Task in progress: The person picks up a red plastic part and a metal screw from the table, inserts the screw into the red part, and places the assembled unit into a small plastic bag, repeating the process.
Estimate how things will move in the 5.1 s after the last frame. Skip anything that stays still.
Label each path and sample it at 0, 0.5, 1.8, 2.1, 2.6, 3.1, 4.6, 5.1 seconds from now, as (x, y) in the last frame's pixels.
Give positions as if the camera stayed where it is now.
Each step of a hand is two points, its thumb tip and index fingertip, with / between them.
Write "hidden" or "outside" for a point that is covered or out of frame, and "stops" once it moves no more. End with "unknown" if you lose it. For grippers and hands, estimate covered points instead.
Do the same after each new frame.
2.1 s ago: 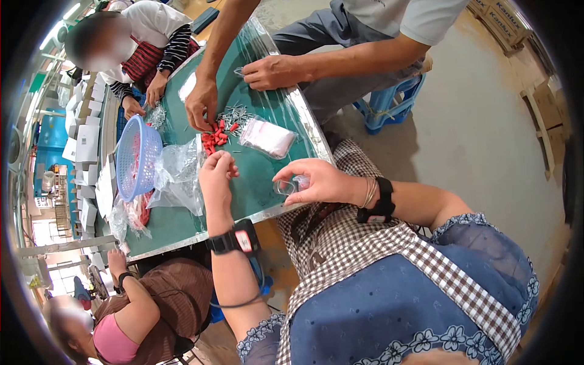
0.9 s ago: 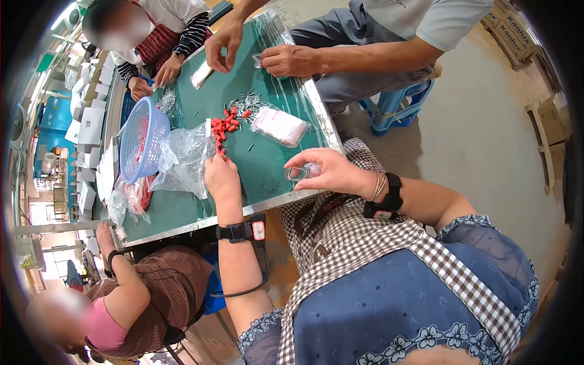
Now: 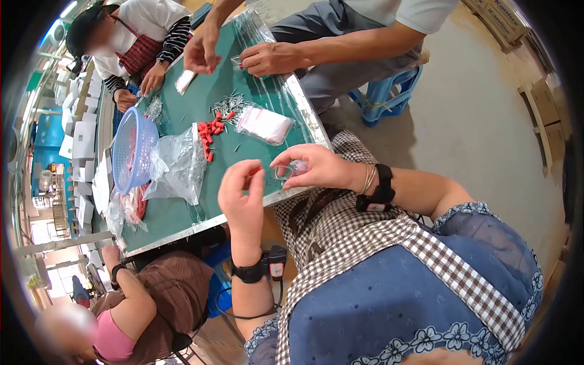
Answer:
small clear zip bag: (283, 172) (283, 171) (287, 181) (283, 182) (198, 165) hidden hidden hidden
bunch of folded zip bags: (299, 166) (299, 165) (301, 164) (301, 165) (301, 159) (290, 155) (293, 171) (294, 168)
red plastic wall plug: (250, 178) hidden (287, 184) (284, 185) (199, 164) hidden hidden hidden
left hand: (259, 172)/(256, 165) (272, 179)/(268, 173) (277, 181)/(276, 180) (274, 186)/(273, 186) (179, 174)/(179, 176) (288, 172)/(280, 162) (271, 181)/(264, 168) (274, 178)/(276, 177)
right hand: (286, 190)/(276, 168) (285, 189)/(276, 167) (286, 178)/(287, 177) (286, 178)/(287, 175) (289, 169)/(284, 168) (288, 161)/(271, 154) (279, 189)/(283, 180) (281, 181)/(283, 179)

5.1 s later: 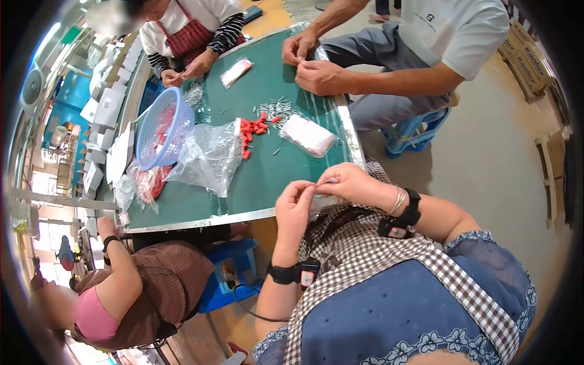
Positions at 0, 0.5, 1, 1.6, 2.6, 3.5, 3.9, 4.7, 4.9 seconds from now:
small clear zip bag: (320, 199) (321, 199) (316, 199) (313, 183) (315, 197) (304, 194) (316, 201) (320, 187) (321, 187)
bunch of folded zip bags: (332, 181) (329, 176) (337, 177) (330, 183) (329, 196) hidden hidden (335, 183) (334, 183)
left hand: (311, 187)/(313, 186) (309, 182)/(315, 180) (312, 186)/(312, 182) (307, 184)/(309, 183) (308, 200)/(305, 201) (295, 197)/(293, 190) (310, 198)/(296, 173) (280, 172)/(278, 166) (280, 155)/(272, 154)
right hand: (318, 190)/(318, 189) (310, 182)/(326, 184) (322, 187)/(322, 190) (320, 187)/(325, 184) (320, 211)/(307, 188) (336, 182)/(330, 177) (322, 217)/(306, 194) (320, 206)/(310, 182) (320, 205)/(310, 180)

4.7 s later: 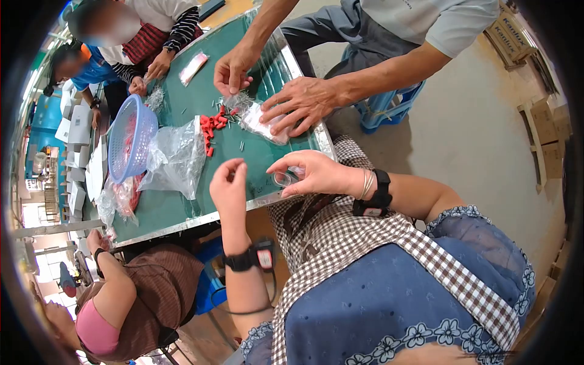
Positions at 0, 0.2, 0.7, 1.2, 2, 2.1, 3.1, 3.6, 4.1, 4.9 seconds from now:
red plastic wall plug: (210, 152) (210, 152) (210, 152) (206, 137) (286, 169) (295, 172) hidden hidden hidden hidden
red plastic wall plug: hidden hidden hidden hidden (210, 155) (210, 155) (240, 155) (254, 155) hidden hidden
left hand: (243, 166)/(240, 160) (242, 148)/(234, 148) (240, 152)/(235, 152) (211, 142)/(208, 145) (269, 179)/(266, 171) (260, 177)/(257, 170) (212, 132)/(207, 134) (250, 162)/(247, 155) (279, 171)/(279, 159) (273, 181)/(271, 177)
right hand: (285, 198)/(272, 174) (285, 196)/(272, 172) (286, 196)/(274, 173) (287, 196)/(275, 173) (283, 194)/(271, 171) (283, 193)/(272, 170) (284, 192)/(273, 171) (285, 191)/(273, 167) (285, 191)/(277, 168) (286, 176)/(280, 167)

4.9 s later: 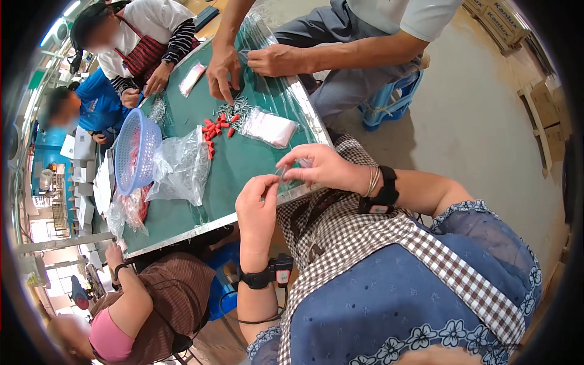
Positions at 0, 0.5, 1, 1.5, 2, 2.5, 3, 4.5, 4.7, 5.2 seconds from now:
small clear zip bag: (286, 180) (289, 184) (291, 183) (291, 186) (286, 183) (236, 177) (126, 165) hidden hidden hidden
small clear zip bag: hidden hidden hidden hidden hidden hidden hidden (267, 166) (276, 166) (277, 176)
bunch of folded zip bags: (304, 163) (307, 166) (309, 165) (306, 168) (303, 163) (303, 154) (303, 160) (299, 149) (298, 153) (296, 158)
red plastic wall plug: hidden (290, 185) (290, 185) (289, 188) (291, 184) (244, 174) hidden hidden hidden hidden
red plastic wall plug: hidden hidden hidden hidden (281, 189) (239, 188) hidden hidden hidden hidden
left hand: (276, 183)/(273, 179) (283, 182)/(282, 180) (282, 182)/(280, 181) (282, 182)/(280, 184) (270, 179)/(271, 178) (221, 173)/(225, 171) (122, 175)/(126, 170) (259, 170)/(263, 170) (268, 171)/(271, 169) (267, 177)/(267, 170)
right hand: (288, 177)/(281, 169) (290, 178)/(290, 176) (293, 177)/(293, 175) (292, 178)/(292, 176) (286, 171)/(285, 171) (287, 160)/(281, 164) (288, 168)/(282, 171) (284, 156)/(277, 156) (280, 162)/(279, 164) (279, 168)/(281, 168)

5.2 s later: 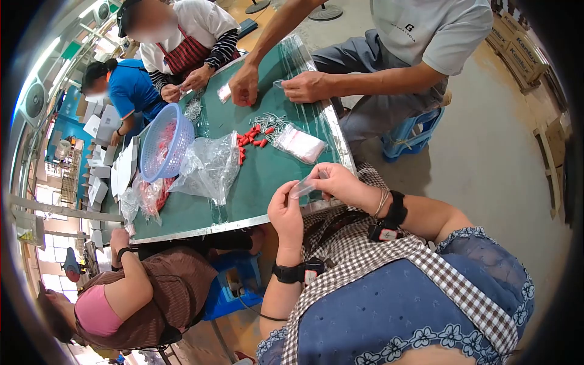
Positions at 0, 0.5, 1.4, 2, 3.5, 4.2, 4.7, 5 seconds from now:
small clear zip bag: (303, 188) (309, 202) (311, 198) (312, 198) (297, 186) (301, 195) (304, 203) (305, 205)
bunch of folded zip bags: (323, 174) (323, 185) (321, 180) (326, 181) (319, 185) (316, 192) (319, 202) (320, 206)
left hand: (294, 188)/(295, 182) (294, 195)/(297, 197) (307, 189)/(311, 188) (301, 189)/(303, 188) (300, 192)/(297, 194) (291, 197)/(289, 199) (297, 197)/(285, 179) (307, 200)/(290, 174)
right hand: (306, 181)/(308, 182) (308, 193)/(310, 191) (307, 186)/(321, 187) (311, 189)/(313, 192) (308, 191)/(315, 186) (306, 194)/(312, 190) (310, 210)/(299, 188) (315, 219)/(296, 196)

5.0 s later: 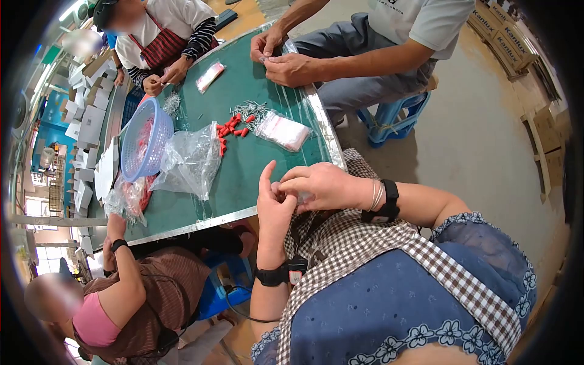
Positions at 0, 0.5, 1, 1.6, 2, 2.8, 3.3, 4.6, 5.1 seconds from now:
small clear zip bag: (291, 195) (300, 202) (303, 206) (297, 195) (298, 189) (299, 187) stops
bunch of folded zip bags: (307, 196) (310, 202) (312, 202) (311, 191) (311, 184) stops
left hand: (293, 190)/(273, 164) (297, 200)/(286, 171) (298, 208)/(296, 175) (289, 201)/(281, 175) (175, 176)/(177, 173) (182, 143)/(181, 143) (243, 122)/(244, 112) (239, 118)/(237, 119) (239, 122)/(236, 121)
right hand: (303, 210)/(280, 187) (309, 217)/(288, 199) (311, 224)/(289, 204) (303, 213)/(290, 196) (301, 206)/(290, 188) (301, 204)/(290, 187) stops

